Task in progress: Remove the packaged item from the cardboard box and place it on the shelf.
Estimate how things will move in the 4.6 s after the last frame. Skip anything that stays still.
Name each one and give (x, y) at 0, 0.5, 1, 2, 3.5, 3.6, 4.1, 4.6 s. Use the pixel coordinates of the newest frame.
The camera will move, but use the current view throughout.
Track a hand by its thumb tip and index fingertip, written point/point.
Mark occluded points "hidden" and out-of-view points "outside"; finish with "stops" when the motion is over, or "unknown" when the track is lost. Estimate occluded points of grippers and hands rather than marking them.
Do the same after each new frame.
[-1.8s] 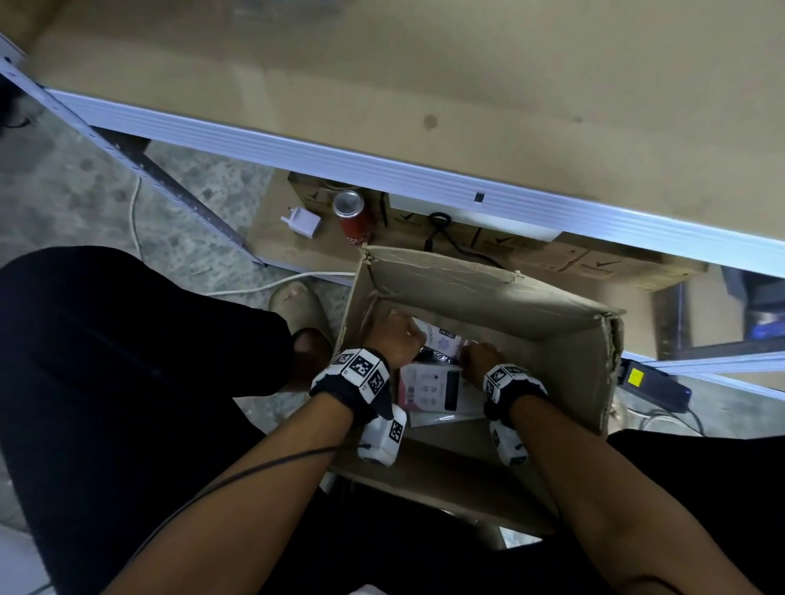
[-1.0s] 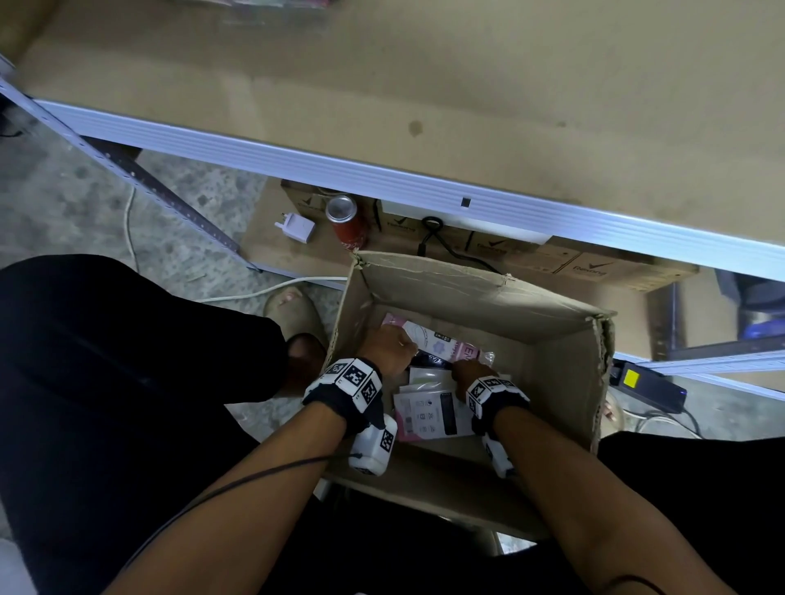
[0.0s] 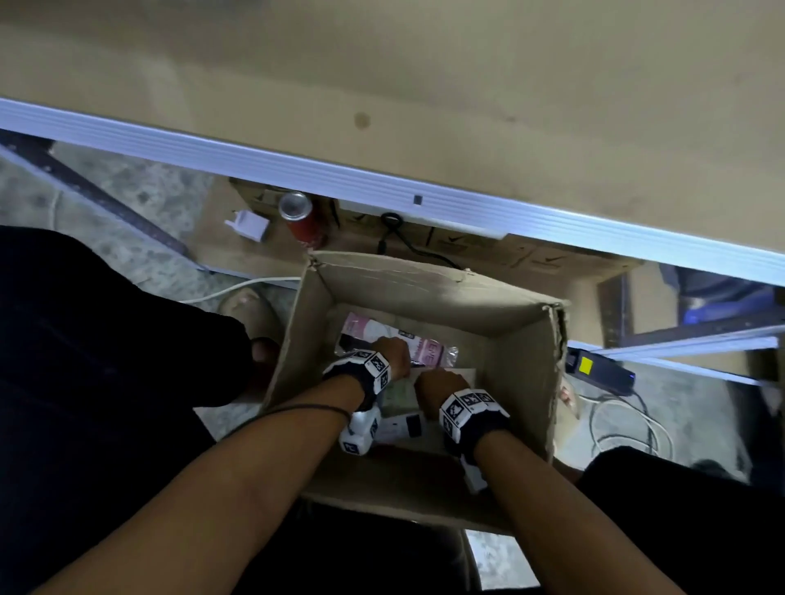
pink packet of beige stockings: (402, 427) (407, 425) (410, 429) (389, 424) (530, 263) (568, 177) outside outside
white packet with green label: (407, 388) (427, 385) (435, 378) (406, 367) outside hidden outside outside
pink packet of black stockings: (395, 342) (395, 342) (396, 341) hidden hidden hidden outside hidden
left hand: (404, 365)/(400, 367) (410, 382)/(414, 362) (404, 370)/(412, 369) (382, 337)/(389, 343) outside outside outside outside
right hand: (430, 396)/(425, 392) (443, 415)/(436, 409) (440, 417)/(436, 404) (436, 413)/(432, 401) (698, 210)/(723, 169) (771, 120)/outside outside outside

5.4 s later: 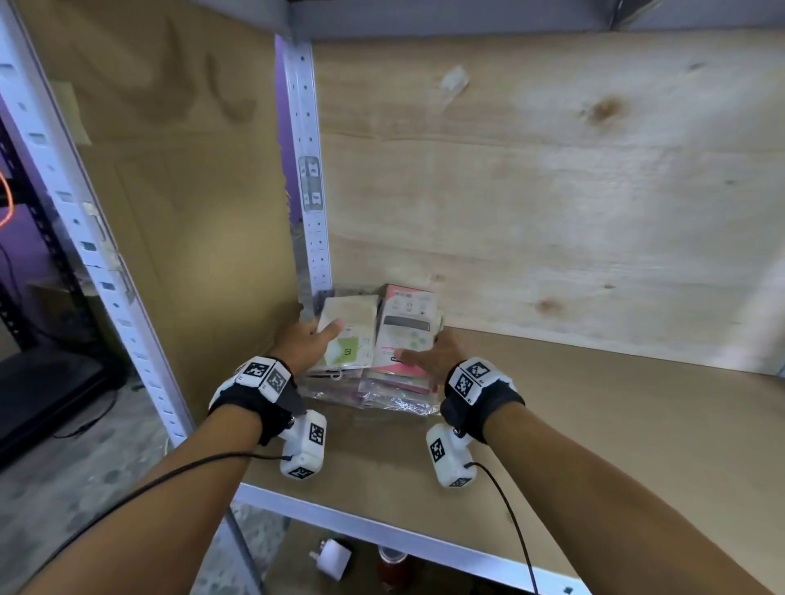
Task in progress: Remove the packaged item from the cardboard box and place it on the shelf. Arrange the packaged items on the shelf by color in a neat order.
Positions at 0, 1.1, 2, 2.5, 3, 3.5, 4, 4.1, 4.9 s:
pink packet of beige stockings: (406, 329) (546, 369) (576, 393) (559, 430) (573, 422) (582, 438) (599, 422) (595, 419) (603, 437)
left hand: (342, 320)/(336, 337) (539, 397)/(529, 372) (561, 364)/(571, 384) (522, 348)/(514, 352) (510, 345)/(502, 375) (507, 354)/(520, 392) (606, 430)/(587, 436) (600, 438)/(590, 432) (593, 450)/(575, 438)
right hand: (393, 355)/(413, 345) (642, 358)/(607, 378) (647, 443)/(644, 428) (641, 456)/(618, 446) (671, 442)/(647, 424) (692, 467)/(663, 449) (667, 462)/(683, 454) (663, 469)/(674, 453) (658, 483)/(678, 481)

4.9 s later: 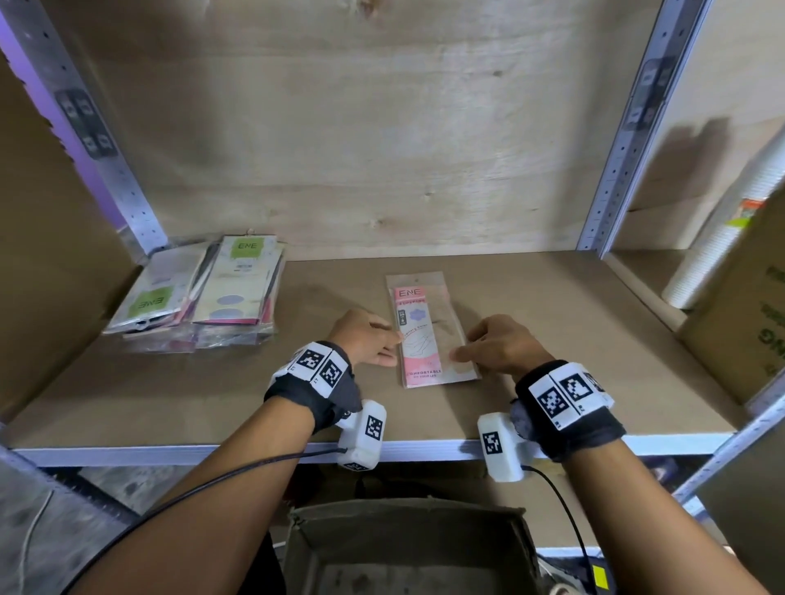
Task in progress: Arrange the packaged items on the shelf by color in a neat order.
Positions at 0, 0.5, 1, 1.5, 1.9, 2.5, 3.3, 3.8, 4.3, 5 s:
pink packet of beige stockings: (430, 329) (478, 310) (542, 302) (554, 298) stops
green packet of foot socks: (238, 278) (238, 278) (238, 278) (238, 278) (238, 278) (233, 277) (263, 265) (309, 293) (373, 300) (432, 303)
left hand: (403, 340)/(394, 334) (467, 321)/(461, 319) (533, 309)/(529, 306) (489, 296)/(490, 295) (331, 273)/(332, 280) (162, 288)/(170, 299) (235, 253)/(240, 263) (295, 272)/(299, 270) (359, 284)/(365, 282) (424, 326)/(407, 315)
right hand: (450, 353)/(465, 347) (499, 329)/(511, 315) (562, 312)/(568, 304) (571, 302)/(568, 294) (414, 328)/(404, 321) (223, 290)/(259, 290) (289, 281)/(294, 280) (335, 315)/(334, 276) (400, 313)/(398, 302) (444, 327)/(457, 309)

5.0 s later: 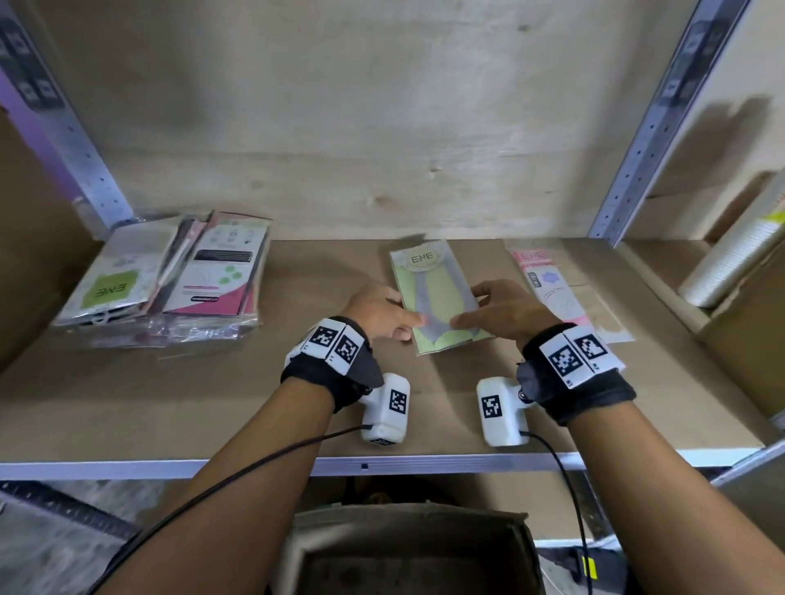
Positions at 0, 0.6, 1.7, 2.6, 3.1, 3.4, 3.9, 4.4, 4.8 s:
green packet of foot socks: (438, 296) (447, 300) (479, 290) (466, 276) stops
pink packet of black stockings: (220, 266) (220, 266) (220, 266) (222, 266) (257, 282) (309, 278) (385, 253) (394, 285) (391, 319)
left hand: (428, 321)/(408, 307) (433, 316)/(412, 292) (426, 284)/(417, 271) (150, 270)/(149, 261) (155, 286)/(163, 269) (244, 301)/(248, 261) (348, 264)/(341, 276) (356, 260)/(351, 262) (321, 240)/(322, 260)
right hand: (450, 322)/(463, 302) (457, 316)/(475, 300) (481, 294)/(486, 288) (212, 281)/(239, 293) (258, 308)/(269, 301) (309, 264)/(312, 256) (426, 274)/(412, 279) (425, 300)/(417, 299) (431, 323)/(420, 319)

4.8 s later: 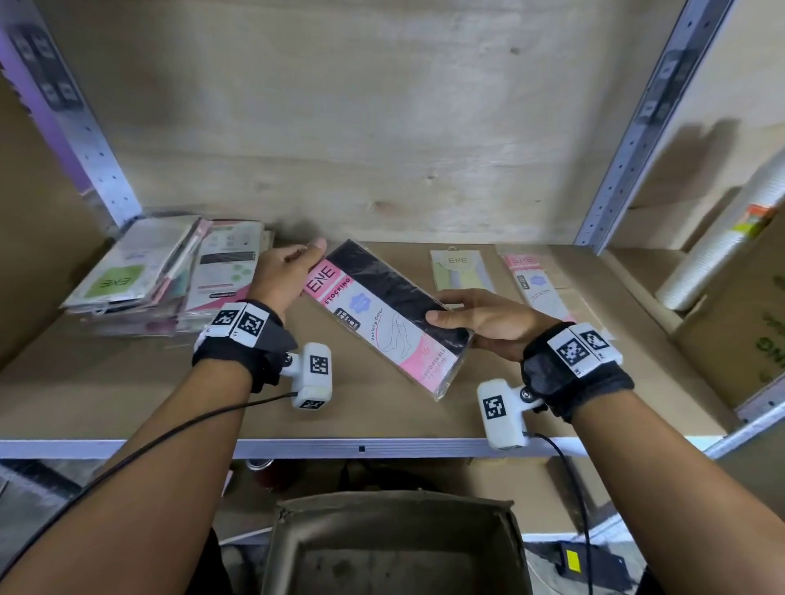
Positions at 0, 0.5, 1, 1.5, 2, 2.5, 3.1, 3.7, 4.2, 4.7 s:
pink packet of black stockings: (388, 317) (394, 313) (393, 309) (392, 307) (393, 288) (382, 292) stops
left hand: (325, 239)/(325, 259) (312, 237)/(311, 274) (314, 242)/(320, 271) (314, 241)/(319, 275) (313, 252)/(345, 287) (360, 310)/(353, 301) (368, 310)/(358, 296) (369, 307)/(360, 293) (259, 265)/(258, 253) (165, 263)/(167, 255)
right hand: (425, 317)/(415, 314) (444, 307)/(442, 303) (444, 305)/(441, 300) (445, 304)/(442, 302) (434, 293)/(445, 290) (412, 322)/(414, 309) (410, 322)/(415, 304) (409, 320)/(416, 306) (367, 295)/(362, 291) (213, 293)/(243, 289)

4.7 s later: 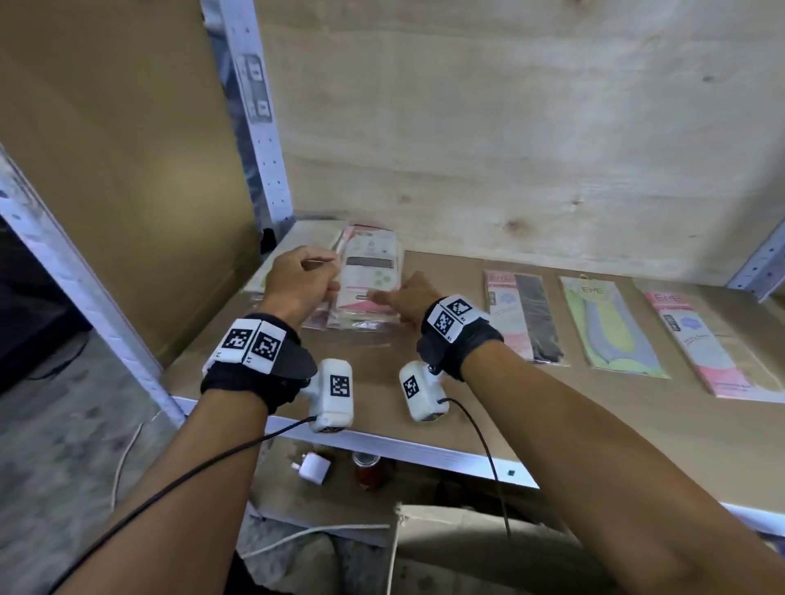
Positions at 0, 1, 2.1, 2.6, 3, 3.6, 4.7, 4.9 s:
pink packet of beige stockings: (368, 272) (452, 275) (520, 359) (530, 340) (593, 319) (755, 296) (752, 343) (754, 342)
left hand: (336, 264)/(339, 257) (436, 273)/(432, 274) (429, 275)/(429, 299) (434, 267)/(431, 286) (475, 232)/(499, 253) (710, 342)/(686, 316) (723, 368)/(691, 348) (720, 371)/(690, 350)
right hand: (366, 296)/(386, 294) (534, 212)/(523, 236) (562, 372)/(549, 360) (587, 343)/(582, 334) (649, 324)/(632, 319) (766, 337)/(773, 329) (768, 380)/(776, 378) (770, 380)/(775, 381)

